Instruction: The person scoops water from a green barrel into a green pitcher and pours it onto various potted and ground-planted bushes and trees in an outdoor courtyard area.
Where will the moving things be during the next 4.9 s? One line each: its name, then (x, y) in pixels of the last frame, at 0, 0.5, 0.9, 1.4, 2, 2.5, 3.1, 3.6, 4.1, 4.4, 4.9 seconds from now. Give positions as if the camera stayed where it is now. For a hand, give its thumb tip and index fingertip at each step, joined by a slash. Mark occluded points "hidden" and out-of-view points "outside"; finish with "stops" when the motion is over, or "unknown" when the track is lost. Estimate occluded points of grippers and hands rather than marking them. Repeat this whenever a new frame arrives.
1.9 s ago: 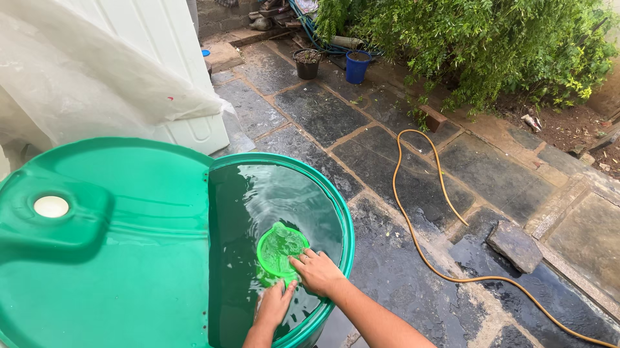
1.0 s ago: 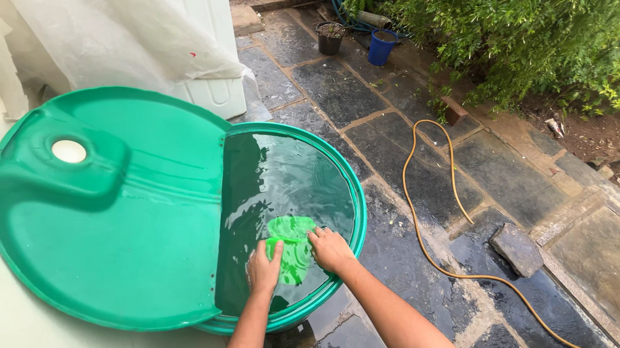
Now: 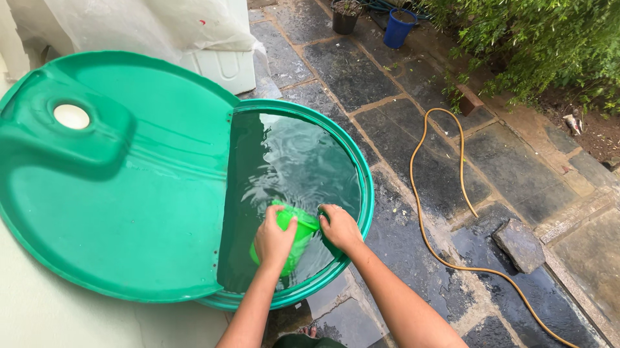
green plastic pitcher: (291, 238) (282, 233) (286, 216) (279, 216) (269, 219) (277, 216) (352, 198) (390, 196) (384, 191) (346, 192) (308, 210)
left hand: (294, 219)/(280, 208) (285, 216)/(270, 205) (284, 217)/(261, 202) (271, 207)/(256, 195) (259, 206)/(247, 194) (243, 197)/(241, 196) (305, 172)/(313, 182) (371, 172)/(364, 173) (363, 177)/(357, 169) (321, 184)/(316, 174) (287, 204)/(285, 193)
right hand: (322, 217)/(321, 208) (323, 220)/(324, 209) (323, 220)/(324, 210) (343, 208)/(351, 191) (344, 209)/(348, 195) (343, 209)/(343, 199) (398, 176)/(381, 172) (422, 181)/(418, 175) (410, 180)/(411, 170) (374, 177)/(369, 170) (325, 206)/(333, 206)

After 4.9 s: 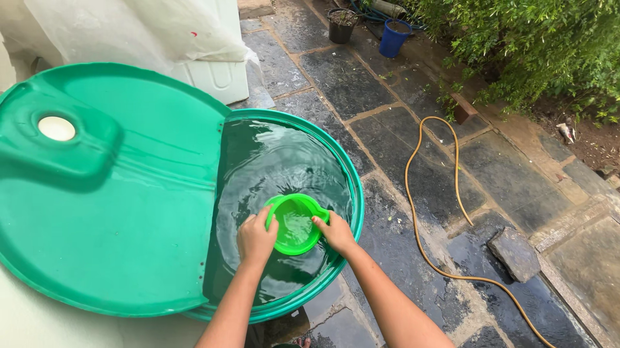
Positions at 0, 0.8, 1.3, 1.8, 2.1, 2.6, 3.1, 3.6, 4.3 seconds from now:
green plastic pitcher: (295, 223) (287, 231) (290, 233) (290, 226) (294, 216) (302, 216) (346, 215) (401, 195) (464, 153)
left hand: (273, 217)/(271, 206) (266, 236)/(262, 217) (265, 226)/(255, 217) (259, 210)/(256, 208) (257, 195)/(255, 195) (269, 195)/(270, 194) (321, 199)/(318, 188) (383, 167)/(383, 159) (445, 129)/(444, 126)
right hand: (314, 219)/(322, 218) (306, 230)/(322, 228) (314, 214)/(317, 230) (321, 196)/(320, 214) (328, 176)/(328, 193) (342, 183)/(342, 198) (389, 190)/(385, 210) (456, 182)/(451, 182) (524, 134)/(511, 127)

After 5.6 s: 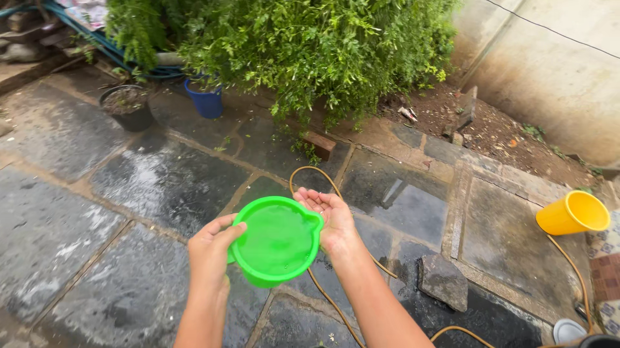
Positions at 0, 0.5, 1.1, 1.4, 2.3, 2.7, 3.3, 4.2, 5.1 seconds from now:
green plastic pitcher: (275, 241) (248, 142) (190, 71) (168, 52) outside outside outside outside outside
left hand: (241, 227)/(240, 218) (220, 130)/(219, 124) (165, 61)/(165, 58) (146, 44)/(146, 41) outside outside outside outside outside
right hand: (321, 194)/(311, 193) (288, 114)/(279, 113) (229, 56)/(222, 56) (211, 43)/(205, 43) outside outside outside outside outside

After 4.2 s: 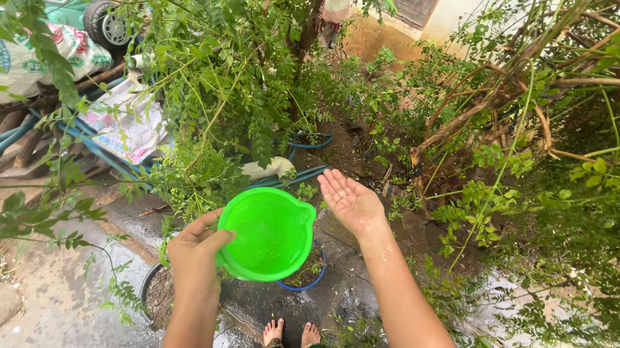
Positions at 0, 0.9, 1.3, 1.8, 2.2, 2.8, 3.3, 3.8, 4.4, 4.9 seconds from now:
green plastic pitcher: (265, 235) (270, 233) (259, 236) (264, 237) (298, 236) (306, 236) (316, 235) (296, 234) (309, 232) (304, 228)
left hand: (230, 235)/(223, 211) (235, 228)/(229, 207) (224, 235)/(215, 214) (228, 235)/(222, 213) (271, 225)/(266, 207) (278, 226)/(273, 205) (289, 222)/(288, 203) (267, 224)/(262, 205) (284, 222)/(281, 203) (278, 216)/(277, 200)
right hand: (350, 179)/(334, 170) (321, 184)/(315, 184) (332, 178)/(318, 170) (346, 180)/(332, 170) (333, 187)/(324, 184) (349, 187)/(335, 177) (359, 188)/(345, 178) (334, 183)/(320, 174) (351, 188)/(337, 179) (337, 187)/(325, 180)

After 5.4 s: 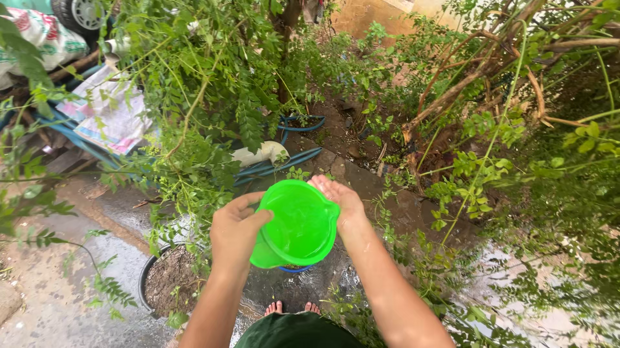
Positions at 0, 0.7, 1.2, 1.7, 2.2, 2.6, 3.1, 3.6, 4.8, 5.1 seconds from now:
green plastic pitcher: (294, 224) (280, 233) (282, 240) (258, 263) outside outside outside outside outside outside
left hand: (269, 215)/(268, 197) (252, 224)/(252, 205) (250, 231)/(249, 214) (226, 269)/(219, 251) outside outside outside outside outside outside
right hand: (329, 183)/(321, 177) (319, 188)/(306, 181) (326, 186)/(312, 178) (298, 193)/(284, 188) (168, 241)/(149, 248) (116, 297)/(97, 309) (110, 328)/(101, 345) (133, 303)/(126, 313) (130, 291)/(112, 303) (166, 255)/(144, 262)

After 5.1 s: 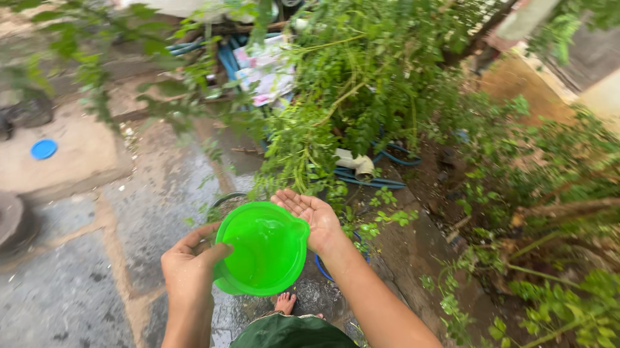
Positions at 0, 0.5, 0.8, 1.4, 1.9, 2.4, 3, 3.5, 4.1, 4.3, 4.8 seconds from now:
green plastic pitcher: (261, 248) (320, 250) (346, 255) (399, 268) (407, 280) (414, 286) (425, 301) (414, 267) (427, 262) (417, 263) (421, 267)
left hand: (227, 248)/(221, 225) (292, 236)/(292, 215) (322, 235)/(325, 216) (380, 244)/(376, 231) (389, 256)/(378, 253) (402, 262)/(397, 256) (418, 275)/(408, 269) (401, 245)/(395, 242) (407, 242)/(404, 236) (398, 243)/(395, 237) (401, 252)/(399, 246)
right hand: (303, 197)/(286, 192) (372, 213)/(359, 203) (399, 227)/(388, 215) (447, 246)/(437, 233) (488, 272)/(477, 261) (482, 299)/(475, 291) (468, 325)/(467, 319) outside (529, 315)/(516, 295) (519, 304)/(507, 289) (422, 320)/(441, 277)

